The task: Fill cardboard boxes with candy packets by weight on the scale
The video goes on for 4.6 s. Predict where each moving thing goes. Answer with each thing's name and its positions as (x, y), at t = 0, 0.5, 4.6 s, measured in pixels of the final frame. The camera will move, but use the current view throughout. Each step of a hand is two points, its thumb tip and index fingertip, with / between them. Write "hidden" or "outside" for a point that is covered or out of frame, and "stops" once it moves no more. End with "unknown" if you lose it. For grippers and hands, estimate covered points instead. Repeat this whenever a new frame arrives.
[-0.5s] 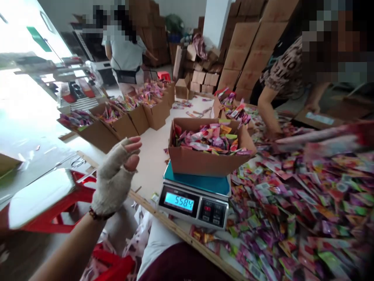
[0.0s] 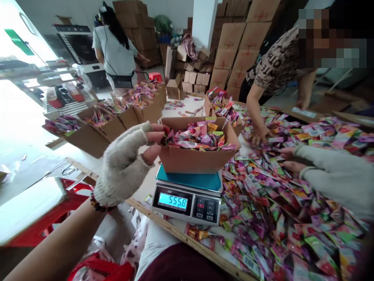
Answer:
open cardboard box of candy packets: (198, 147) (182, 145) (103, 130)
left hand: (158, 146)/(164, 136) (166, 153)/(170, 148) (138, 183)/(139, 180)
right hand: (283, 164)/(273, 153) (207, 150)/(199, 140) (201, 131)/(194, 121)

